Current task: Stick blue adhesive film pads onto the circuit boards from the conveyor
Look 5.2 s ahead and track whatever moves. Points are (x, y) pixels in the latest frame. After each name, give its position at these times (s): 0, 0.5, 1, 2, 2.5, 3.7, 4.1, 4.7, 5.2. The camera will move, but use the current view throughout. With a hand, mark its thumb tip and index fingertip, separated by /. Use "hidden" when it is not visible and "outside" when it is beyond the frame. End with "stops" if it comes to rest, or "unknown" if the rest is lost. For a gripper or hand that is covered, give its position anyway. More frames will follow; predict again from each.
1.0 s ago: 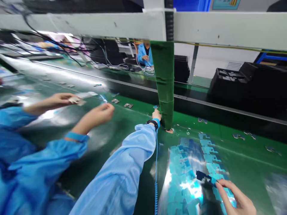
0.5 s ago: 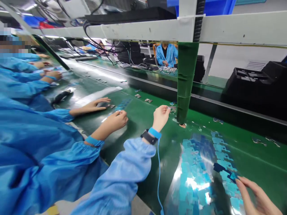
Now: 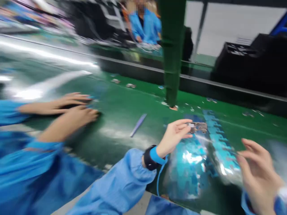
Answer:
circuit board with metal shields: (198, 127) (203, 145) (203, 149) stops
blue adhesive film pad: (211, 148) (203, 152) (203, 149) stops
left hand: (194, 128)/(193, 123) (198, 149)/(202, 140) (199, 153)/(202, 142) (197, 155)/(201, 143) (197, 154)/(200, 143) (198, 153)/(200, 144) (198, 152)/(199, 143) stops
right hand: (236, 160)/(238, 160) (213, 154)/(213, 155) (212, 153)/(213, 153) (212, 151)/(212, 152) (211, 151)/(212, 152) (211, 151)/(212, 151) (211, 152)/(212, 150) (211, 152)/(213, 146) (207, 150)/(211, 141)

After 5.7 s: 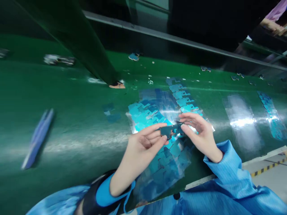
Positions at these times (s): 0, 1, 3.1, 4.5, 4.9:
left hand: (172, 138)/(169, 127) (127, 111)/(130, 108) (175, 139)/(176, 140) (162, 124)/(164, 123) (170, 143)/(172, 153)

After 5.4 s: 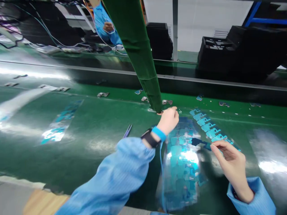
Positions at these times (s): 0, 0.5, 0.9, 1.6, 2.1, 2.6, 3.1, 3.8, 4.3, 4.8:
circuit board with metal shields: (167, 102) (178, 110) (188, 118) (195, 151) stops
blue film pad with copper underside: (201, 143) (205, 146) (210, 149) (196, 153) (194, 153) stops
left hand: (179, 112)/(179, 109) (177, 99)/(174, 95) (188, 117)/(186, 112) (191, 158)/(192, 146) stops
right hand: (211, 148)/(211, 148) (218, 151)/(218, 153) (223, 151)/(223, 152) (205, 153)/(206, 151) (204, 152)/(205, 151) (203, 152)/(204, 151) (203, 151)/(204, 151) (203, 151)/(204, 151) stops

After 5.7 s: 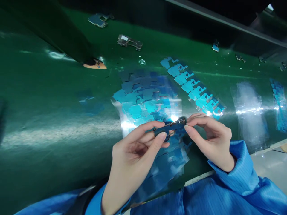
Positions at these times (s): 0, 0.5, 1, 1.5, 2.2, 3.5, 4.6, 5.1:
circuit board with metal shields: (170, 128) (169, 129) (170, 128) (170, 127) (168, 122) (151, 118) (155, 115) (153, 120)
blue film pad with copper underside: (170, 129) (169, 129) (170, 129) (170, 128) (170, 130) hidden (179, 35) (183, 31)
circuit board with metal shields: (130, 42) (130, 42) (130, 42) (130, 42) (130, 42) (130, 42) (181, 50) (187, 45)
left hand: (167, 134)/(164, 126) (166, 131)/(161, 124) (162, 130)/(164, 119) (157, 129)/(161, 120) (158, 127)/(163, 119) (150, 113)/(162, 112) (149, 112)/(159, 112) (150, 114)/(158, 115)
right hand: (186, 129)/(187, 130) (193, 121)/(190, 119) (185, 130)/(182, 117) (184, 130)/(181, 121) (183, 137)/(182, 139) (208, 111)/(203, 112) (180, 42)/(181, 37) (184, 39)/(184, 34)

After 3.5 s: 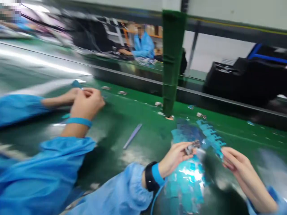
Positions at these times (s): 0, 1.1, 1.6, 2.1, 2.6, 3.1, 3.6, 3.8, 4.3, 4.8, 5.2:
circuit board with metal shields: (192, 148) (194, 147) (193, 148) (194, 150) (199, 163) (196, 160) (196, 158) (196, 158) (200, 168) (198, 157) (195, 154)
blue film pad with copper underside: hidden (210, 110) (212, 109) (205, 101) (151, 117) (187, 100) (181, 102) (187, 100) (159, 123) (205, 118) (222, 140)
circuit board with metal shields: (201, 116) (210, 117) (214, 115) (203, 110) (155, 128) stops
circuit board with metal shields: (159, 105) (159, 105) (159, 105) (159, 105) (159, 105) (159, 105) (180, 109) (183, 108) (165, 140) (157, 142) (157, 142)
left hand: (193, 144)/(197, 146) (192, 143)/(196, 146) (193, 144)/(195, 147) (194, 146)/(197, 150) (197, 158)/(205, 163) (197, 155)/(203, 161) (196, 154)/(202, 160) (196, 153)/(202, 159) (201, 161)/(201, 172) (196, 148)/(200, 156) (192, 146)/(197, 153)
right hand: (224, 154)/(222, 156) (210, 113)/(211, 111) (212, 113)/(212, 110) (205, 115)/(208, 104) (159, 136)/(152, 119) (188, 103)/(188, 101) (180, 106)/(180, 103) (185, 107)/(187, 101) (170, 145)/(164, 125) (209, 127)/(207, 127) (231, 153)/(230, 156)

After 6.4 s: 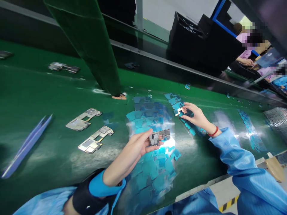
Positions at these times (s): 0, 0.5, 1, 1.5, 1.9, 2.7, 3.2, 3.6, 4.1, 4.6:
circuit board with metal shields: (160, 137) (158, 135) (161, 136) (166, 139) (163, 137) (163, 136) (164, 139) (165, 139) (165, 141) (163, 138)
blue film pad with copper underside: (181, 112) (192, 112) (169, 142) (168, 152) (164, 142) (180, 145) (178, 144) (168, 152) (167, 148) (168, 142)
left hand: (154, 130)/(160, 135) (154, 126)/(159, 128) (161, 138)/(162, 139) (164, 144)/(166, 155) (161, 135)/(163, 145) (156, 137)/(161, 125) (158, 139)/(163, 131) (161, 139)/(165, 147) (162, 143)/(163, 153) (164, 145)/(168, 147)
right hand: (183, 117)/(183, 111) (189, 116)/(188, 118) (173, 142)/(173, 142) (171, 146)/(168, 152) (178, 150)/(172, 150) (188, 137)/(182, 136) (184, 137)/(180, 137) (185, 154)/(178, 161) (180, 159)/(174, 166) (174, 147)/(172, 147)

